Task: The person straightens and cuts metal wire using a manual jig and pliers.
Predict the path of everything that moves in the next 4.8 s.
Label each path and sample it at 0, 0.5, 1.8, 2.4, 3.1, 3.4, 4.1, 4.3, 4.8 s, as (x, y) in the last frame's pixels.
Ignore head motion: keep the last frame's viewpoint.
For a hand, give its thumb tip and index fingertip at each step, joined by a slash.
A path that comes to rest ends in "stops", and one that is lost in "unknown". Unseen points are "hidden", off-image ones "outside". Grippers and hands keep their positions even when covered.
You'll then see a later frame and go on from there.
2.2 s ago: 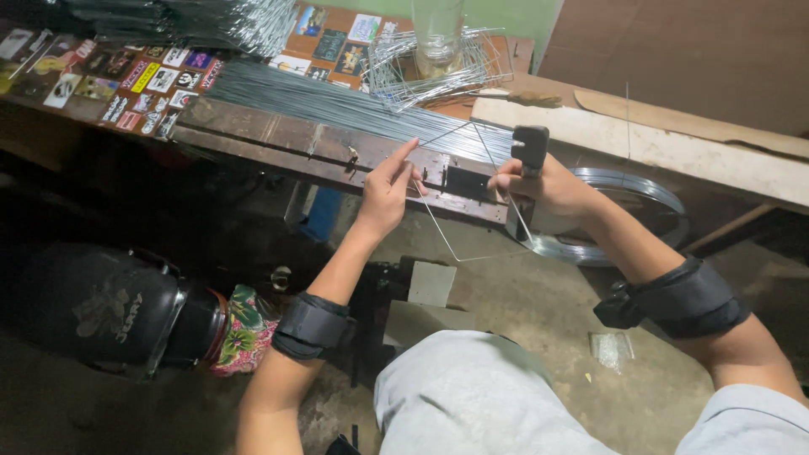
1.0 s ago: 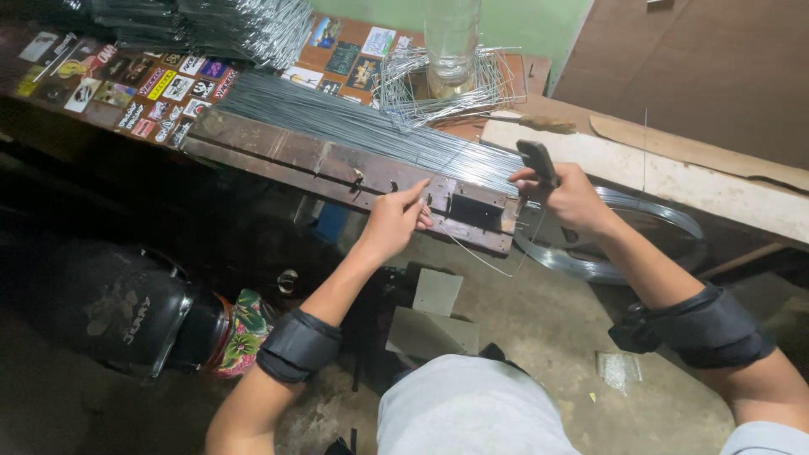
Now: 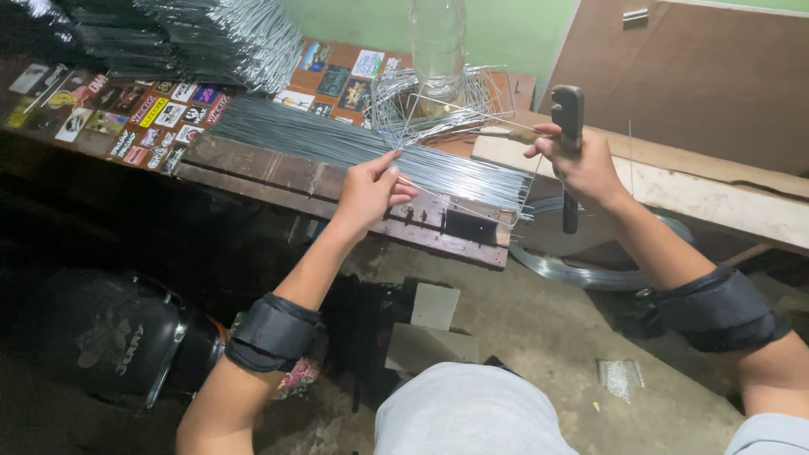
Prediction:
notched metal bending bar: (569, 159) (560, 166) (560, 183) (510, 188) (491, 179) (499, 168) (655, 215) (709, 250) (718, 259)
rectangular bent wire frame: (468, 164) (469, 187) (443, 89) hidden hidden hidden hidden hidden hidden
single length of steel wire: hidden hidden hidden hidden hidden hidden (523, 198) (550, 214) (554, 220)
left hand: (393, 166)/(397, 149) (407, 173)/(421, 165) (407, 55)/(413, 57) (367, 144)/(356, 128) (342, 188)/(326, 162) (347, 189)/(335, 164) (395, 181)/(398, 153) (416, 198)/(428, 182) (436, 204)/(449, 199)
right hand: (541, 143)/(535, 130) (536, 150)/(529, 143) (537, 156)/(529, 164) (480, 190)/(478, 173) (475, 188)/(479, 169) (489, 175)/(486, 163) (643, 219)/(633, 199) (686, 251)/(671, 228) (687, 259)/(672, 236)

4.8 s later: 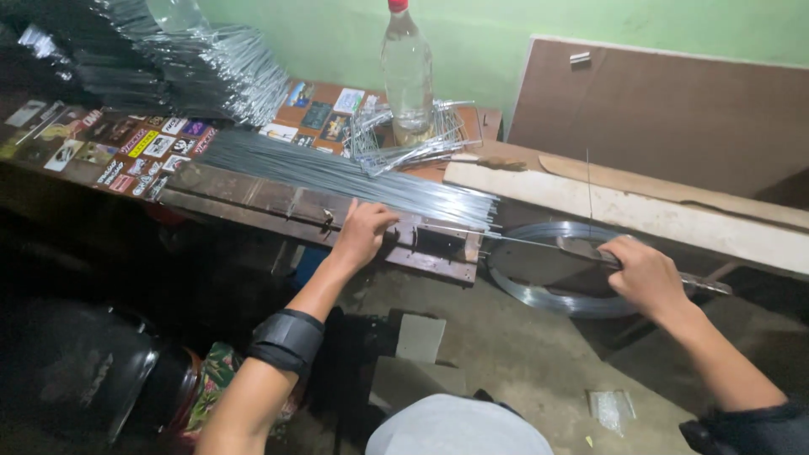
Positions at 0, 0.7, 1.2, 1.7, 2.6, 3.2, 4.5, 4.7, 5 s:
notched metal bending bar: (642, 267) (587, 265) (590, 263) (609, 271) (593, 268) (594, 277) (607, 216) (584, 214) (563, 207)
single length of steel wire: (493, 236) (465, 238) (464, 240) (467, 241) (466, 244) (467, 250) (472, 247) (470, 245) (466, 243)
left hand: (384, 225)/(396, 220) (394, 229)/(405, 222) (393, 232)/(403, 224) (393, 235)/(398, 224) (393, 245)/(391, 223) (398, 256)/(383, 224) stops
right hand: (616, 268)/(602, 248) (564, 266)/(550, 253) (568, 266)/(554, 252) (582, 271)/(569, 258) (568, 267)/(557, 257) (562, 275)/(552, 270) (595, 236)/(580, 220) (568, 238)/(553, 223) (539, 224)/(528, 225)

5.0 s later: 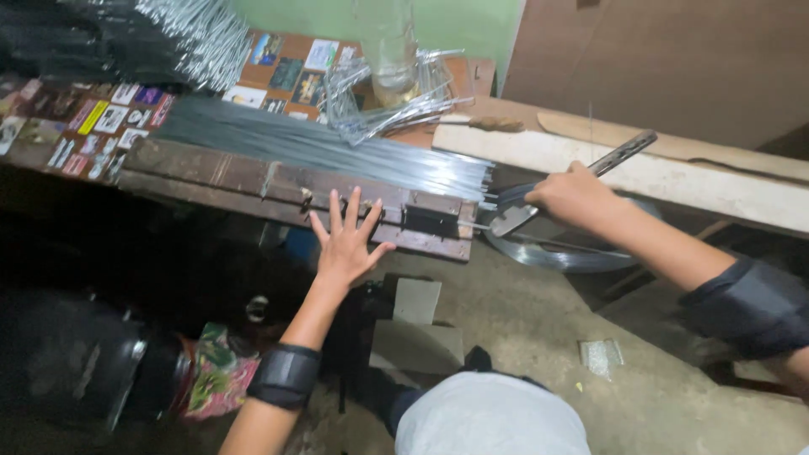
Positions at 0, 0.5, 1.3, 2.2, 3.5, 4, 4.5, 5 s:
notched metal bending bar: (573, 183) (525, 171) (483, 153) (479, 153) (542, 223) (531, 254) (534, 250) (514, 230)
single length of steel wire: (468, 225) (459, 222) (449, 218) (452, 217) (446, 226) (437, 228) (440, 228) (441, 222)
right hand: (546, 202)/(533, 204) (502, 197)/(508, 200) (478, 179)/(483, 181) (473, 185)/(476, 186) (494, 240)/(504, 232) (483, 249)/(493, 259) (488, 246)/(502, 243) (489, 239)/(496, 237)

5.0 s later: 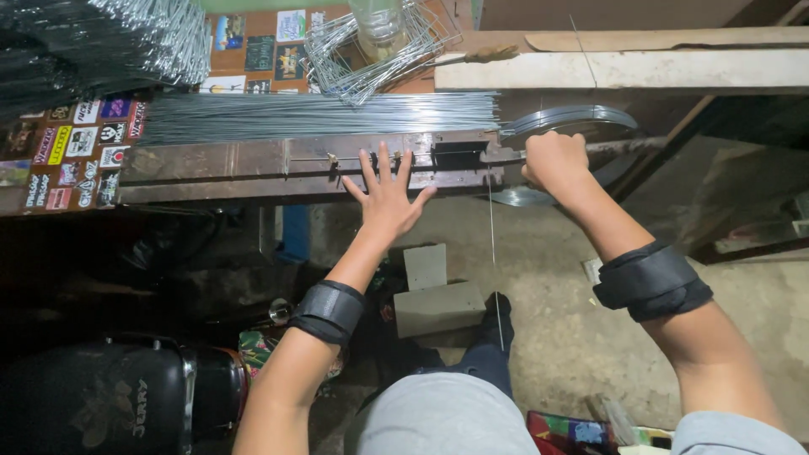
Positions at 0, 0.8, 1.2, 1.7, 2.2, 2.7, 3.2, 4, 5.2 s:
notched metal bending bar: (556, 153) (535, 208) (555, 123) (554, 136) (565, 147) (572, 143) (573, 147) (574, 151) (562, 86)
single length of steel wire: (488, 159) (503, 157) (519, 107) (406, 128) (408, 175) (419, 168) stops
left hand: (432, 190)/(406, 151) (423, 164)/(414, 140) (399, 97)/(405, 92) (379, 171)/(379, 163) (414, 223)/(402, 198) (424, 231)/(415, 193) (432, 226)/(419, 193) (441, 196)/(424, 167) (436, 207)/(423, 167)
right hand: (533, 167)/(538, 164) (505, 204)/(506, 208) (531, 144)/(524, 143) (518, 144)/(515, 145) (538, 156)/(519, 145) (543, 157)/(530, 147) (528, 160)/(529, 149) (529, 163)/(535, 156) (542, 114)/(544, 119)

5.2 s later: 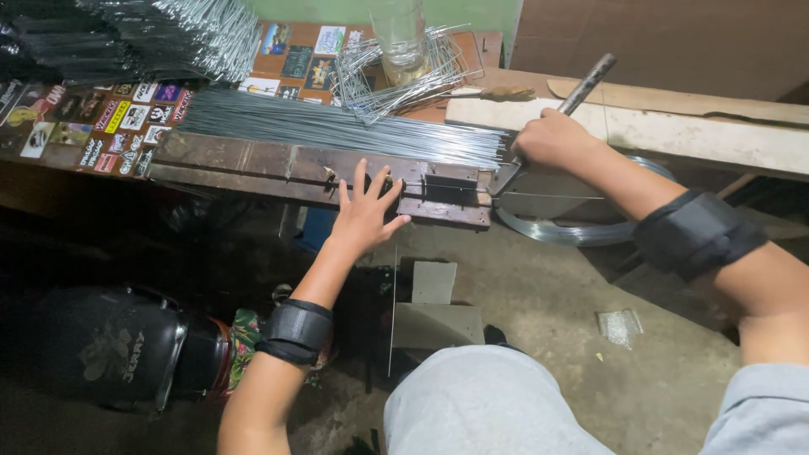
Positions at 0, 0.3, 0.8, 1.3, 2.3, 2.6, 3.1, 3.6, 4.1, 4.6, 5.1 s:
notched metal bending bar: (552, 125) (526, 123) (495, 115) (494, 120) (491, 115) (497, 116) (531, 140) (551, 163) (554, 200) (542, 215) (545, 207)
right hand: (530, 150)/(531, 154) (508, 152)/(515, 154) (491, 150)/(496, 150) (494, 153)/(493, 151) (488, 150)/(488, 150) (496, 156)/(492, 152) (506, 161)/(509, 159) (520, 190)/(526, 186) (513, 204)/(522, 201) stops

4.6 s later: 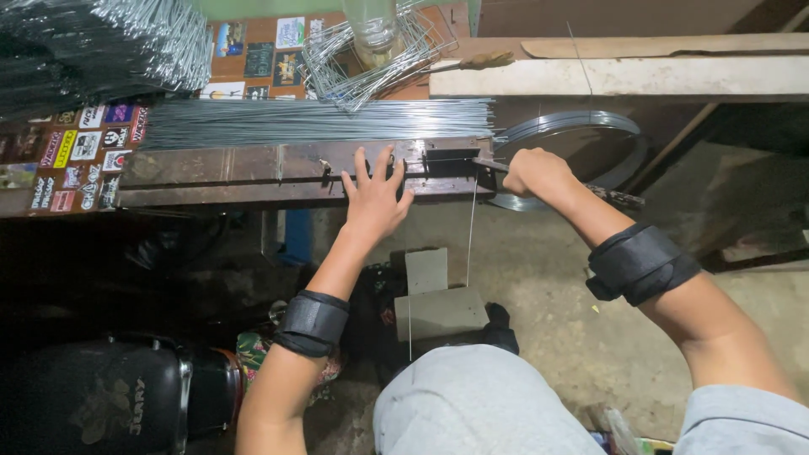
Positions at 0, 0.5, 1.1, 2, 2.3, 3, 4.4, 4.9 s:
notched metal bending bar: (556, 182) (556, 174) (532, 197) (498, 201) (529, 164) (514, 159) (524, 143) (563, 94)
single length of steel wire: (411, 162) (413, 164) (411, 163) (412, 179) (370, 188) (368, 199) stops
left hand: (411, 194)/(400, 164) (414, 198)/(402, 166) (414, 201)/(400, 166) (398, 185)/(406, 163) (370, 205)/(363, 179) (372, 216)/(360, 178) (383, 204)/(365, 177) (385, 208)/(364, 179)
right hand: (517, 178)/(525, 176) (521, 180)/(530, 175) (502, 193)/(513, 199) (479, 205)/(478, 206) (487, 172)/(486, 165) (492, 163)/(492, 157) (518, 148)/(513, 142) (535, 123)/(531, 128)

